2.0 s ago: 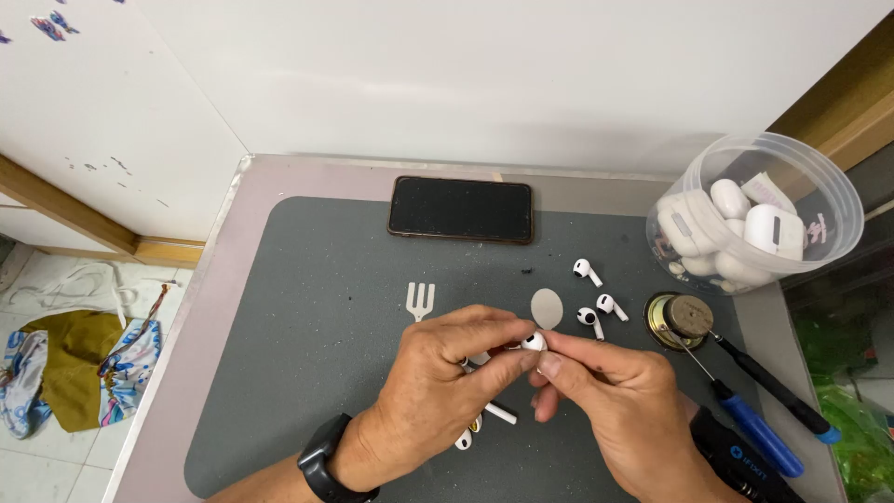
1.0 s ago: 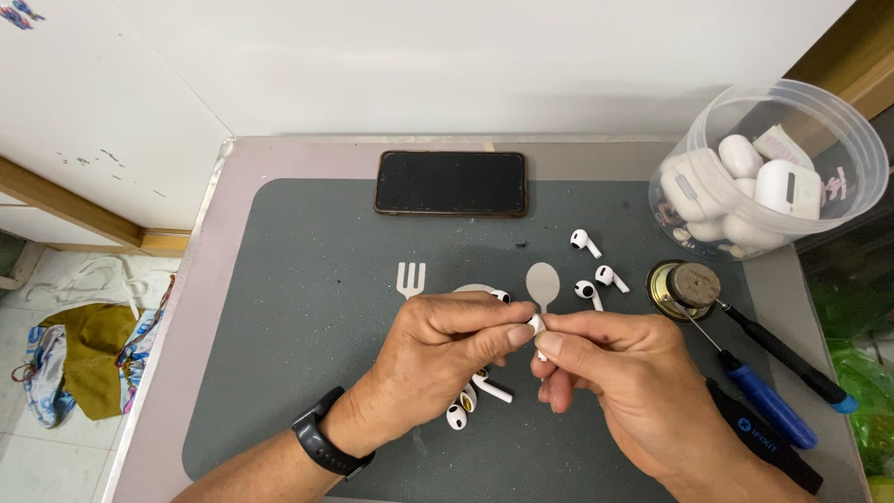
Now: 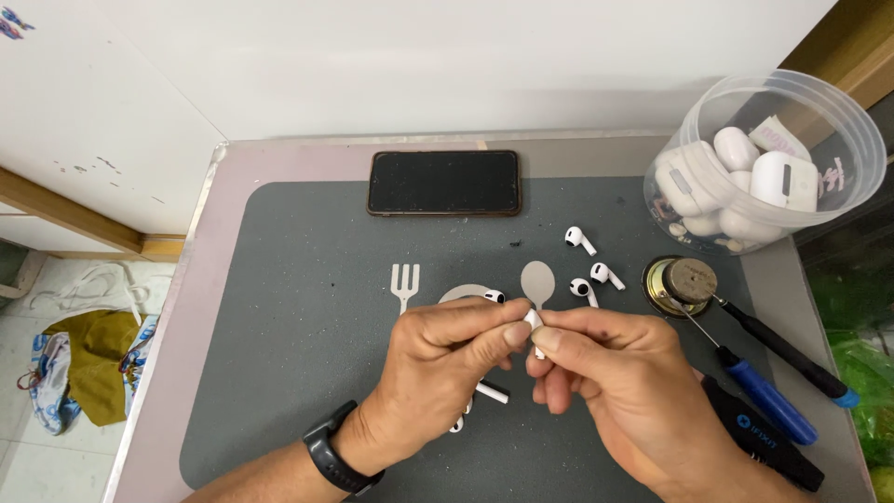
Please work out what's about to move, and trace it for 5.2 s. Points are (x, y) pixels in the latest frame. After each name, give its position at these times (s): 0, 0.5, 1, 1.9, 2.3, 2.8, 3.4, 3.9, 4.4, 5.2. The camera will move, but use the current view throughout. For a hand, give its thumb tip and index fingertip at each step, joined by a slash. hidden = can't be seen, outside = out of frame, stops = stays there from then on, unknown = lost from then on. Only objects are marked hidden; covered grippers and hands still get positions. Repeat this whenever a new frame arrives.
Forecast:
white wireless earbud: (534, 323) (539, 315) (550, 317) (532, 303) (525, 305) (532, 301) (528, 313) (527, 308) (521, 309) (549, 288)
left hand: (524, 335)/(534, 310) (518, 323)/(533, 300) (534, 327)/(542, 297) (512, 325)/(537, 289) (513, 295)/(524, 318) (511, 305)/(531, 286) (507, 305)/(535, 292) (516, 307)/(535, 298) (504, 295)/(526, 302) (472, 301)/(477, 276)
right hand: (543, 340)/(526, 332) (551, 314)/(541, 348) (559, 311)/(549, 333) (545, 313)/(533, 303) (534, 316)/(525, 301) (545, 311)/(532, 299) (540, 320)/(526, 305) (538, 317)/(521, 304) (531, 319)/(519, 304) (558, 293)/(550, 281)

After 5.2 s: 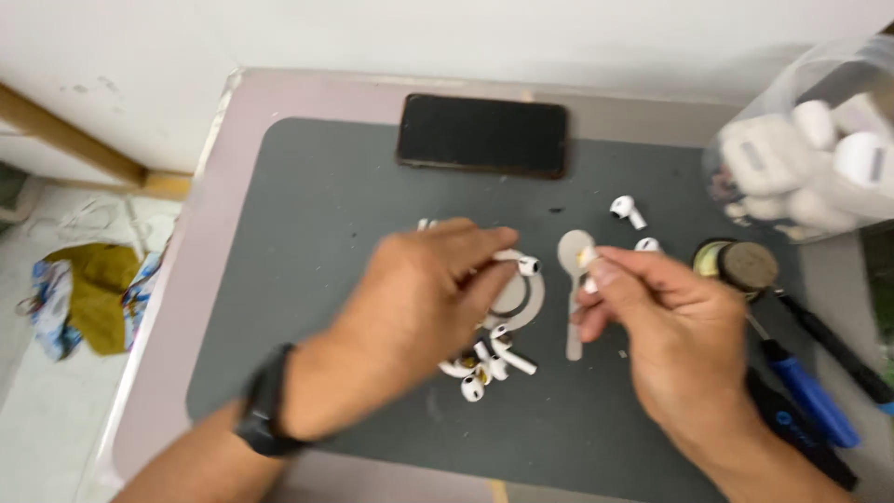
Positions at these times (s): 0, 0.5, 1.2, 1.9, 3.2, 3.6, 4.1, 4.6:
white wireless earbud: (588, 261) (559, 285) (581, 270) (588, 267) (597, 271) stops
white wireless earbud with split shell: hidden (471, 312) (464, 291) (457, 271) (575, 288) (571, 291) (569, 299) (572, 306)
left hand: (512, 267)/(520, 241) (456, 301)/(462, 298) (495, 320)/(461, 320) (463, 245)/(491, 243) (570, 296)/(580, 278) (560, 303)/(571, 270) (551, 313)/(566, 281) (556, 320)/(576, 290)
right hand: (601, 268)/(591, 254) (567, 287)/(557, 278) (584, 268)/(578, 264) (603, 266)/(602, 260) (588, 302)/(581, 275) (588, 304)/(579, 286) (577, 311)/(571, 291) (578, 312)/(566, 300)

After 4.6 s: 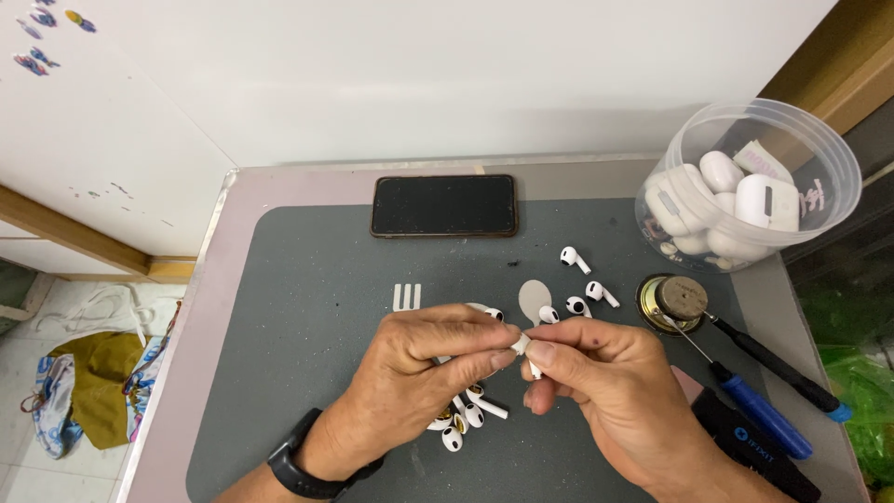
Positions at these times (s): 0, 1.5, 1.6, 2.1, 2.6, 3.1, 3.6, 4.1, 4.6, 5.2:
left hand: (504, 362)/(518, 334) (510, 382)/(518, 346) (516, 376)/(518, 343) (513, 377)/(523, 341) (501, 339)/(529, 339) (510, 353)/(524, 320) (512, 358)/(523, 341) (513, 360)/(517, 331) (501, 363)/(517, 330) (510, 375)/(520, 333)
right hand: (536, 353)/(527, 343) (538, 378)/(528, 355) (538, 374)/(531, 355) (540, 369)/(528, 358) (548, 353)/(532, 339) (548, 353)/(535, 342) (542, 356)/(533, 336) (541, 361)/(534, 339) stops

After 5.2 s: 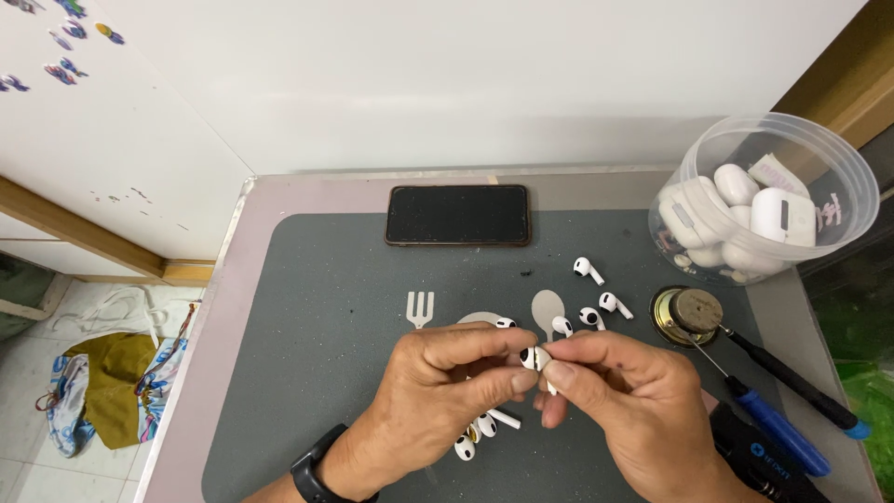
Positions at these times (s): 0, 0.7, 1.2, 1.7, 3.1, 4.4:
left hand: (526, 384)/(535, 343) (532, 379)/(541, 356) (527, 380)/(538, 347) (533, 382)/(536, 349) (521, 366)/(512, 317) (534, 378)/(537, 343)

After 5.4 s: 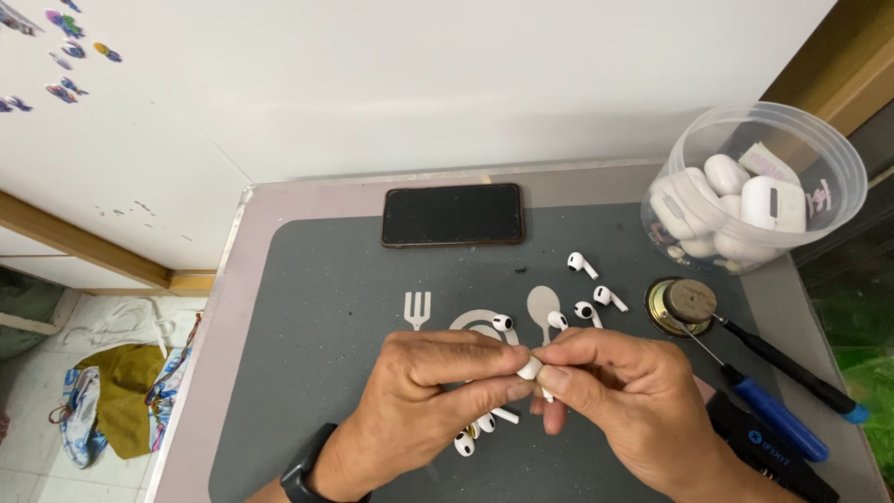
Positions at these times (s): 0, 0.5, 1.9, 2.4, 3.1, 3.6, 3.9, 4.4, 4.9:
white wireless earbud with split shell: (532, 370) (542, 350) (530, 354) (535, 361) (538, 357) (531, 365) (534, 365) (533, 356) (534, 358)
left hand: (520, 392)/(530, 362) (530, 365)/(541, 331) (513, 337)/(530, 323) (515, 360)/(534, 342) (521, 363)/(535, 340) (532, 372)/(534, 348) (533, 371)/(529, 349) (531, 372)/(521, 332) (539, 370)/(527, 334)
right hand: (549, 381)/(539, 364) (555, 347)/(543, 353) (536, 366)/(530, 375) (545, 372)/(534, 376) (543, 364)/(542, 396) (544, 358)/(550, 410) (549, 357)/(540, 398) (555, 354)/(553, 399) (553, 356)/(542, 395)

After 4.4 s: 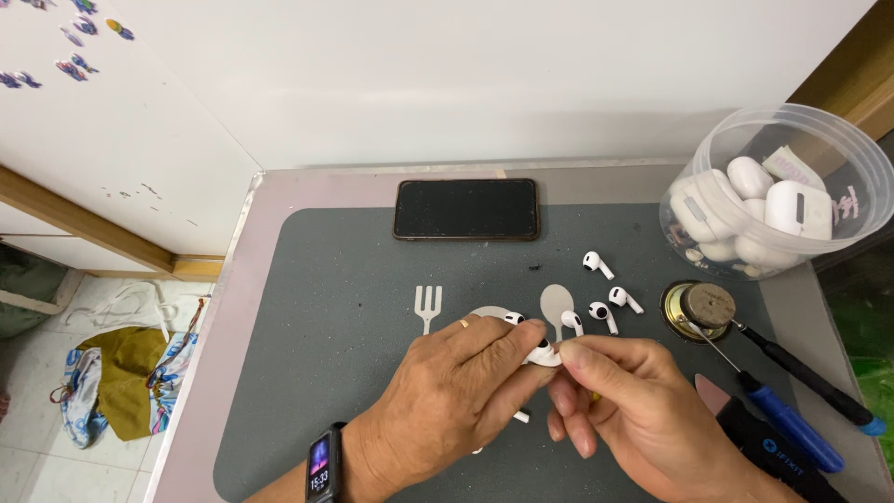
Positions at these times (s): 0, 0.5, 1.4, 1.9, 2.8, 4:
left hand: (545, 369)/(537, 328) (553, 367)/(543, 330) (533, 358)/(553, 339) (531, 356)/(552, 345) (556, 364)/(551, 332) (526, 360)/(537, 330)
right hand: (568, 352)/(564, 397) (566, 354)/(553, 393) (565, 352)/(559, 398) (565, 353)/(559, 405) (566, 344)/(560, 400) (536, 380)/(541, 352)

